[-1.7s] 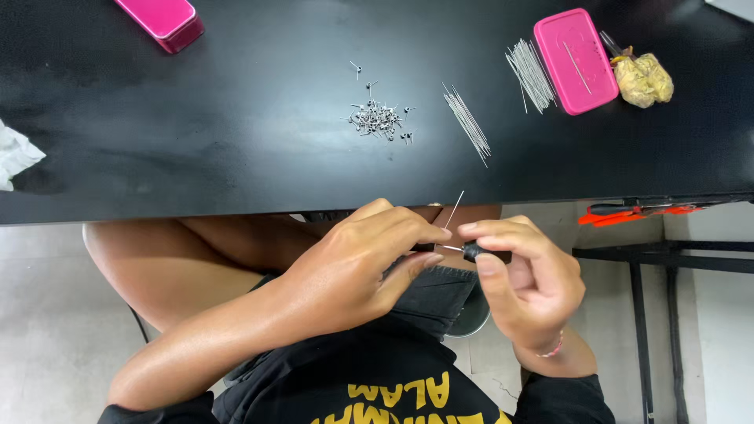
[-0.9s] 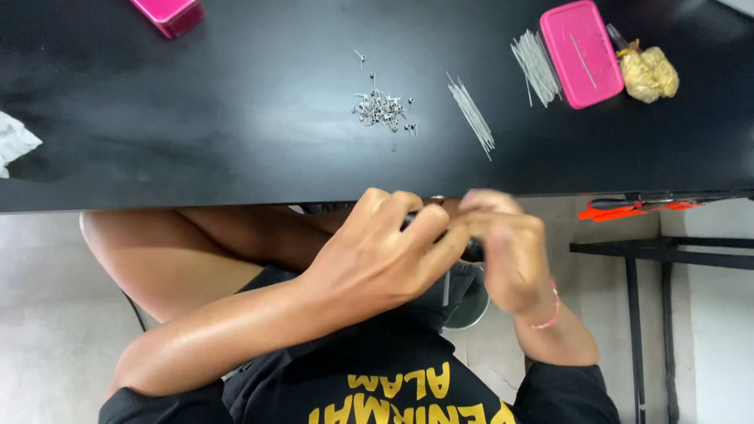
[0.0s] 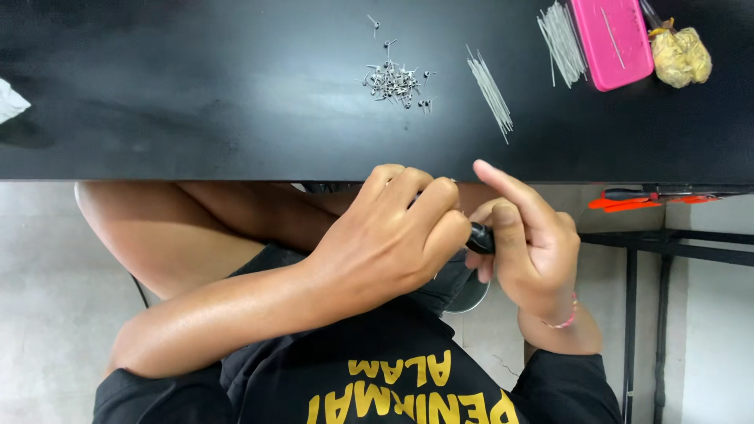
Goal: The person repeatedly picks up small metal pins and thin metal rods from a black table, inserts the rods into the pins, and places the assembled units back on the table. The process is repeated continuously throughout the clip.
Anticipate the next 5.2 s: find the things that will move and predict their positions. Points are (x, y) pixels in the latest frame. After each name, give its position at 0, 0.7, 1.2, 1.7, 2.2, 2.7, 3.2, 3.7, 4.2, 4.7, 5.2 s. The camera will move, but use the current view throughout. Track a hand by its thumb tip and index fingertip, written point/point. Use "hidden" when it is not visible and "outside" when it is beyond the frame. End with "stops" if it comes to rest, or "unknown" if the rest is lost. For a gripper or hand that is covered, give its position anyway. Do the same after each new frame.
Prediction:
black-handled tool with metal pin tip: (415, 200) (430, 217) (416, 210) (422, 217) (410, 208) (422, 212) (423, 211) (423, 210) (410, 220) (407, 139) (392, 91)
black rounded winding tool: (481, 238) (477, 241) (479, 256) (479, 251) (475, 246) (475, 249) (476, 241) (479, 244) (493, 248) (519, 131) (521, 128)
left hand: (439, 203)/(429, 237) (442, 212)/(456, 214) (465, 216)/(446, 231) (464, 222)/(446, 235) (441, 213)/(425, 242) (447, 210)/(457, 215) (437, 208)/(449, 215) (479, 225)/(455, 220) (480, 266)/(482, 254) (419, 172)/(411, 135) (415, 112)/(387, 86)
right hand: (507, 201)/(489, 163) (505, 262)/(475, 196) (506, 223)/(480, 201) (498, 240)/(453, 191) (502, 223)/(521, 183) (474, 246)/(474, 198) (459, 246)/(478, 249) (487, 237)/(471, 192) (525, 218)/(467, 177) (509, 124)/(494, 113) (515, 96)/(511, 105)

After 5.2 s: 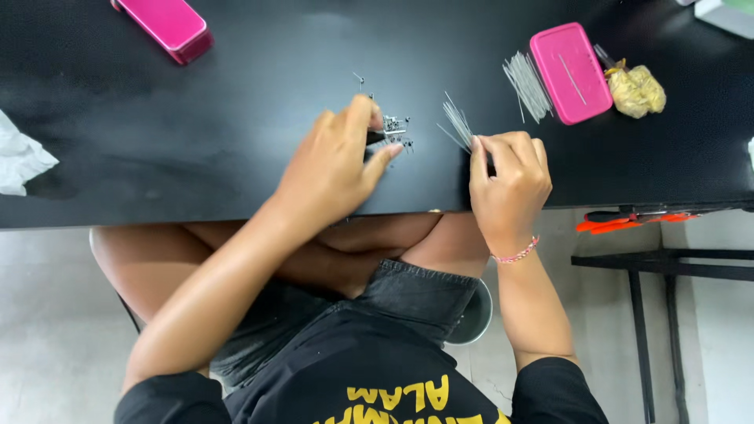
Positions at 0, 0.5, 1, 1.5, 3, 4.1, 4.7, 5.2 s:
black-handled tool with metal pin tip: (375, 137) (406, 159) (422, 271) (424, 267) (417, 248) hidden (405, 237) (404, 237)
black rounded winding tool: (490, 163) (483, 239) hidden hidden (460, 255) (451, 253) (450, 270) (446, 254)
thin metal rod: hidden (440, 207) (460, 279) (458, 282) (434, 290) hidden hidden hidden
left hand: (395, 153)/(370, 133) (421, 189)/(422, 193) (412, 252)/(426, 253) (423, 263)/(434, 259) (422, 250)/(440, 240) (427, 237)/(413, 250) (451, 246)/(430, 246) (411, 229)/(407, 249)
right hand: (482, 135)/(479, 143) (462, 215)/(463, 215) (485, 285)/(481, 273) (478, 297)/(464, 297) (469, 227)/(475, 259) (467, 233)/(488, 193) (463, 251)/(430, 208) (448, 256)/(479, 209)

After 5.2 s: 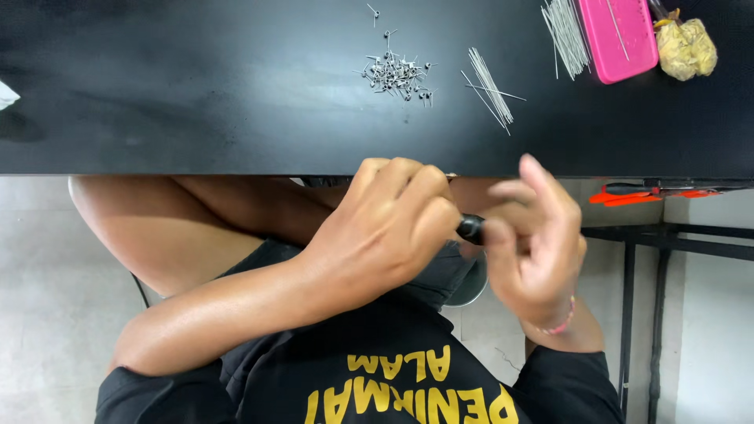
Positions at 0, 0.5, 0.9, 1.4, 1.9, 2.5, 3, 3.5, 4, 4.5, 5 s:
black-handled tool with metal pin tip: (426, 208) (425, 207) (431, 212) (421, 209) (430, 215) (420, 205) (397, 196) (413, 211) (383, 57) (419, 89) (433, 203)
black rounded winding tool: (472, 228) (487, 242) (479, 235) (478, 251) (478, 242) (479, 243) (491, 232) (549, 190) (525, 108) (498, 174) (529, 241)
left hand: (436, 200)/(430, 222) (447, 203)/(445, 219) (442, 209)/(457, 209) (452, 205)/(453, 219) (456, 213)/(438, 226) (449, 203)/(444, 220) (470, 222)/(475, 215) (423, 221)/(433, 166) (418, 97)/(368, 37) (452, 144)/(452, 100) (437, 208)/(427, 192)
right hand: (475, 231)/(516, 179) (467, 235)/(467, 192) (461, 247)/(478, 211) (500, 219)/(468, 189) (500, 237)/(454, 190) (506, 205)/(481, 170) (522, 203)/(468, 161) (527, 199)/(558, 167) (492, 96)/(512, 76) (474, 142)/(475, 163) (520, 223)/(514, 222)

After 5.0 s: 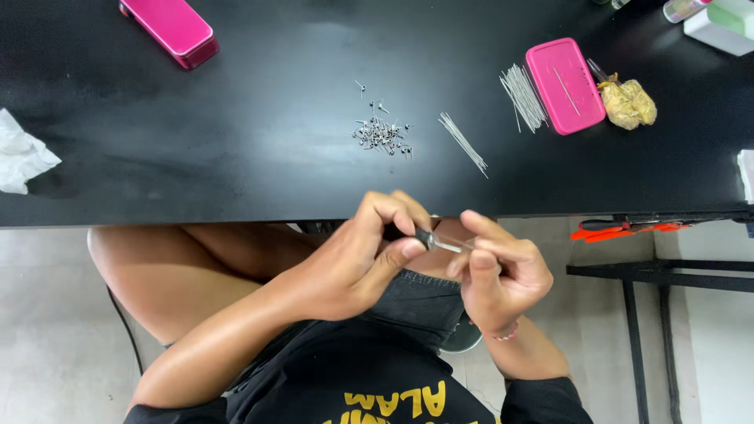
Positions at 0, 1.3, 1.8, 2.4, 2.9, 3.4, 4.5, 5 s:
black-handled tool with metal pin tip: (410, 236) (389, 211) (428, 287) (433, 297) (423, 294) (423, 259) (416, 257) (411, 248)
black rounded winding tool: (498, 269) hidden (483, 305) hidden hidden (483, 260) (450, 262) (449, 259)
thin metal rod: (455, 241) (438, 258) (463, 288) (453, 311) (440, 306) (455, 226) (428, 300) (430, 293)
left hand: (413, 239)/(405, 227) (422, 250)/(427, 247) (412, 281)/(416, 272) (418, 286)/(421, 288) (427, 308)/(451, 296) (432, 269)/(447, 248) (425, 257)/(433, 251) (415, 239)/(434, 233)
right hand: (488, 253)/(486, 253) (437, 263)/(440, 259) (500, 281)/(497, 287) (483, 307)/(496, 323) (474, 310)/(481, 319) (491, 259)/(487, 241) (461, 231)/(476, 276) (443, 264)/(452, 260)

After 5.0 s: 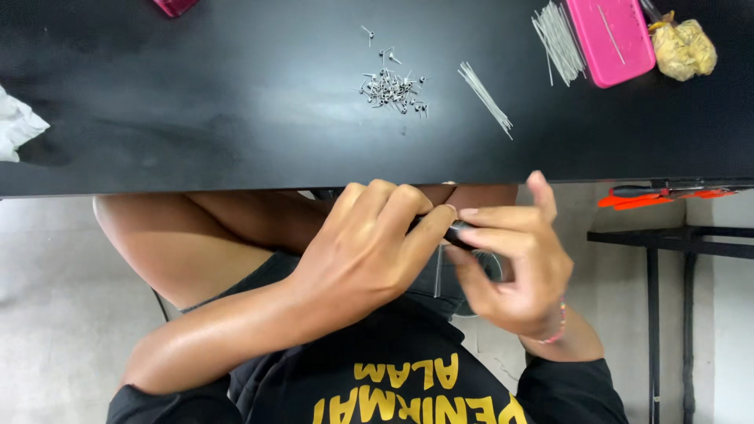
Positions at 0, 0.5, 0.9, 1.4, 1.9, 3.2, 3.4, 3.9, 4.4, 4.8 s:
black-handled tool with metal pin tip: (417, 223) (413, 225) (409, 227) (411, 227) (403, 228) (398, 224) (408, 230) (383, 208) (412, 230) (411, 187)
black rounded winding tool: (461, 234) (458, 239) (467, 257) (463, 248) (466, 259) (465, 253) (462, 256) (454, 241) (458, 246) (479, 250)
left hand: (421, 213)/(444, 206) (426, 221)/(431, 228) (429, 224)/(445, 228) (422, 221)/(435, 228) (427, 222)/(440, 229) (417, 215)/(415, 247) (446, 231)/(438, 238) (420, 213)/(407, 238) (417, 211)/(453, 205) (459, 297)/(446, 266)
right hand: (453, 239)/(464, 235) (457, 248)/(484, 214) (489, 229)/(456, 209) (466, 264)/(466, 217) (495, 225)/(468, 204) (454, 250)/(450, 220) (481, 250)/(445, 193) (469, 234)/(485, 180) (460, 233)/(457, 179) (496, 210)/(435, 189)

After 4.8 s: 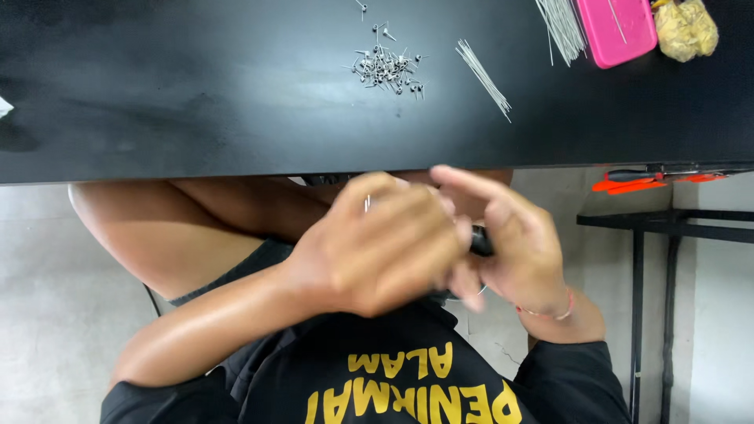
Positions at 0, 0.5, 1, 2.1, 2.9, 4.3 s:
black-handled tool with metal pin tip: (411, 175) (409, 122) (407, 74) (443, 242) (432, 212) (422, 203)
black rounded winding tool: (481, 240) (514, 107) (500, 160) hidden (509, 212) (472, 219)
thin metal rod: hidden hidden hidden (477, 246) (478, 172) (475, 198)
left hand: (464, 292)/(449, 259) (390, 112)/(372, 84) (426, 119)/(420, 73) (428, 231)/(424, 225) (451, 227)/(470, 200) (459, 203)/(442, 198)
right hand: (500, 199)/(434, 177) (487, 95)/(497, 74) (485, 118)/(477, 138) (507, 257)/(503, 252) (515, 216)/(518, 189) (471, 226)/(483, 213)

